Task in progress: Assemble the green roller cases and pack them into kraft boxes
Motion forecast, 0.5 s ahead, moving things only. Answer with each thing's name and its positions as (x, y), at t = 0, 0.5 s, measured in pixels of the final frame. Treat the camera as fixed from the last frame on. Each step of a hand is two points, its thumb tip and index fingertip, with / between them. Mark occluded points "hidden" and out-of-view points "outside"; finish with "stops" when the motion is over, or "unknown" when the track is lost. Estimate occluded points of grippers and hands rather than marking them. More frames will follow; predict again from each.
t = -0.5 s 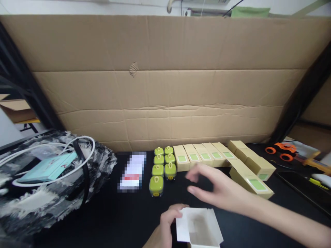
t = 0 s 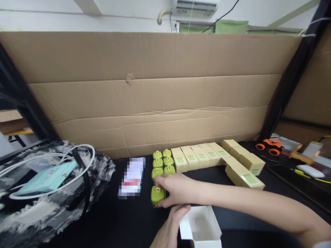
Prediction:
green roller case: (158, 195) (195, 198)
right hand: (158, 210)/(159, 191) (204, 211)/(197, 190)

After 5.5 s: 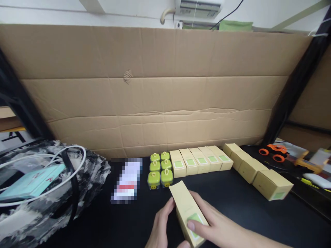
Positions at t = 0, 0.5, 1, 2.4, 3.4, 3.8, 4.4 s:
kraft box with green label: (189, 214) (192, 224) (195, 227) (191, 232) (191, 234) (192, 235) (195, 232)
green roller case: (167, 178) (167, 178) (167, 178) (167, 178) (194, 199) (193, 224) hidden
right hand: (189, 224)/(181, 192) outside/(187, 207) (219, 245)/(208, 234) (196, 225)/(185, 217) (197, 214)/(195, 185) outside/(187, 223) outside/(187, 229)

